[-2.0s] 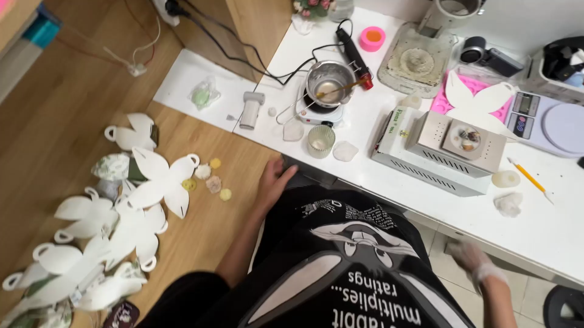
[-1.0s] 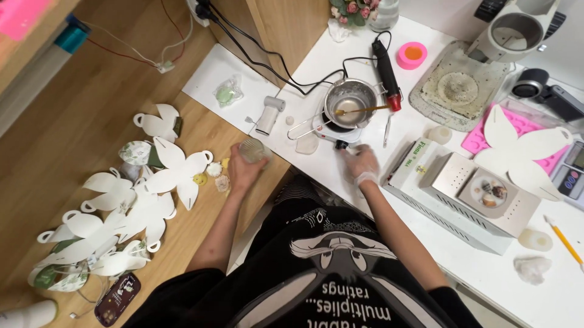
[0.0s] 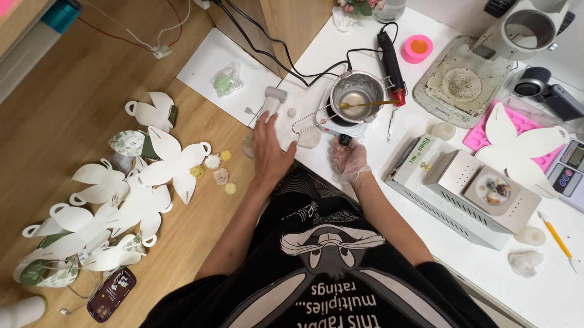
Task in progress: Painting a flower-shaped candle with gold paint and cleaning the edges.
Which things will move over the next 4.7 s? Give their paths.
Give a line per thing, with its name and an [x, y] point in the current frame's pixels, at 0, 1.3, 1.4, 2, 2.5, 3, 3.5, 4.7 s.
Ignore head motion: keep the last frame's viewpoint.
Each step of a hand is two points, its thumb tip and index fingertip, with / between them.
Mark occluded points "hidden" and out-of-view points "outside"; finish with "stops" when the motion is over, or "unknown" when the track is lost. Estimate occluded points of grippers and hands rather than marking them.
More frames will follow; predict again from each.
white silicone petal mold: [309, 137] [309, 137] [309, 137] [309, 137] [305, 139] [296, 148] [286, 159] [302, 118]
long gold spoon: [367, 104] [367, 104] [367, 104] [367, 104] [367, 104] [367, 104] [368, 118] [362, 131]
left hand: [294, 142]/[272, 114] [316, 142]/[308, 118] [317, 145]/[310, 122] [313, 145]/[298, 122] [311, 147]/[296, 128] [307, 157]/[296, 152] [278, 148]/[290, 147] [284, 111]/[294, 112]
right hand: [347, 139]/[339, 138] [344, 136]/[341, 143] [345, 138]/[341, 145] [352, 179]/[365, 167] [356, 181]/[361, 170] [391, 129]/[408, 123] [379, 113]/[373, 113] [384, 128]/[379, 126]

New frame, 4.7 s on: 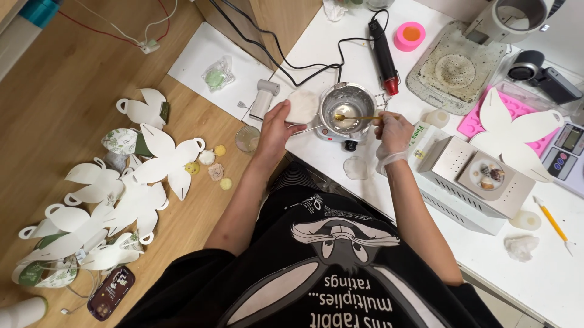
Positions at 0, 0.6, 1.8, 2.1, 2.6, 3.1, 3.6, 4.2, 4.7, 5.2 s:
white silicone petal mold: [302, 107] [341, 97] [343, 99] [347, 99] [345, 99] [342, 100] [341, 93] [337, 101] [339, 98] [346, 96]
long gold spoon: [363, 118] [382, 94] [393, 96] [402, 94] [392, 103] [392, 101] [386, 103] [372, 112] [389, 99] [388, 96]
left hand: [284, 100]/[294, 100] [328, 96]/[336, 98] [329, 99]/[331, 98] [332, 99]/[335, 99] [335, 100]/[332, 97] [329, 97]/[329, 91] [331, 95]/[331, 85] [326, 98]/[325, 90] [325, 97]/[327, 88] [329, 99]/[332, 89]
right hand: [385, 114]/[380, 113] [407, 103]/[399, 100] [408, 101]/[401, 101] [413, 103]/[405, 101] [394, 106]/[388, 107] [414, 106]/[406, 105] [409, 106]/[401, 107] [390, 111]/[384, 110] [407, 107]/[400, 107] [407, 104]/[400, 105]

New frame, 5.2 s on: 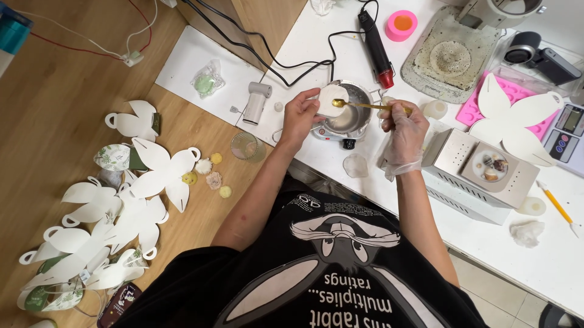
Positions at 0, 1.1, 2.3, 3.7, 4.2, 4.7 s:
long gold spoon: [369, 106] [360, 115] [377, 106] [377, 101] [377, 103] [385, 95]
left hand: [317, 102]/[319, 91] [315, 108]/[311, 84] [331, 103]/[322, 87] [327, 102]/[318, 88] stops
right hand: [397, 103]/[389, 104] [385, 110]/[379, 110] [406, 101]/[399, 102] [407, 98]/[398, 100] [405, 98]/[396, 101] [408, 96]/[401, 94]

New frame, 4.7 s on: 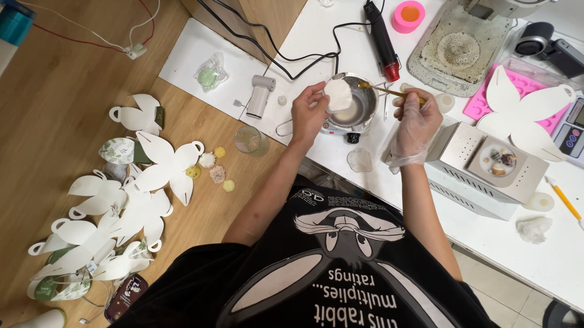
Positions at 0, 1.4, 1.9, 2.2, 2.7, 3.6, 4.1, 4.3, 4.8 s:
white silicone petal mold: [338, 95] [329, 100] [335, 100] [334, 100] [332, 98] [334, 95] [328, 94] [323, 98] [326, 99]
long gold spoon: [389, 91] [369, 110] [378, 99] [383, 97] [369, 114] [377, 100] [375, 100] [373, 109] [381, 113]
left hand: [328, 97]/[326, 85] [319, 104]/[317, 90] [324, 102]/[322, 90] [323, 101]/[322, 91] [321, 104]/[319, 89] [323, 105]/[319, 85] [318, 108]/[314, 84] [314, 110]/[312, 86] [316, 106]/[313, 92]
right hand: [412, 92]/[406, 91] [388, 105]/[383, 106] [401, 98]/[396, 98] [405, 98]/[400, 96] [394, 112]/[388, 110] [405, 96]/[398, 96] [405, 95]/[399, 97] [396, 104]/[389, 106] [406, 112]/[401, 108]

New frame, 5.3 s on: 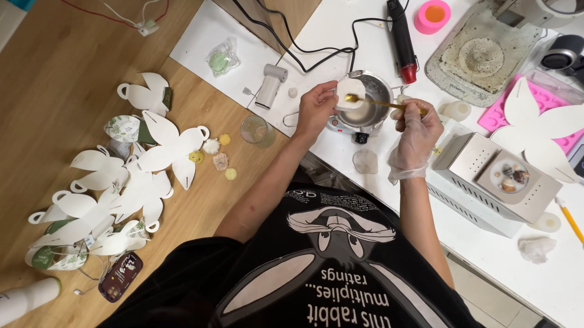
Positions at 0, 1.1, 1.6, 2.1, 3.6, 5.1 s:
long gold spoon: [384, 104] [393, 99] [390, 100] [406, 95] [383, 105] [387, 101]
right hand: [412, 102]/[405, 103] [424, 99]/[416, 98] [411, 96]/[405, 96] [438, 96]/[431, 95] [405, 101]/[399, 102] [415, 103]/[408, 101]

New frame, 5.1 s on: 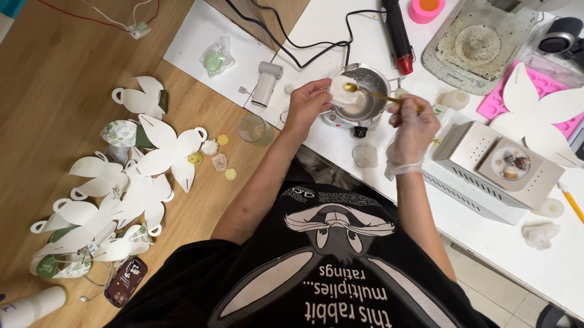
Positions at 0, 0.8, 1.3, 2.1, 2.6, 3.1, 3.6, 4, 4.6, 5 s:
long gold spoon: [381, 97] [399, 91] [387, 100] [390, 87] [380, 103] [392, 90] [378, 94] [376, 94] [380, 102] [400, 93]
right hand: [408, 98]/[401, 96] [424, 98]/[418, 93] [411, 101]/[405, 98] [419, 93]/[412, 90] [397, 101]/[393, 100] [423, 93]/[415, 90] [409, 95]/[402, 95] [407, 94]/[399, 95] [403, 99]/[398, 99] [430, 95]/[425, 96]

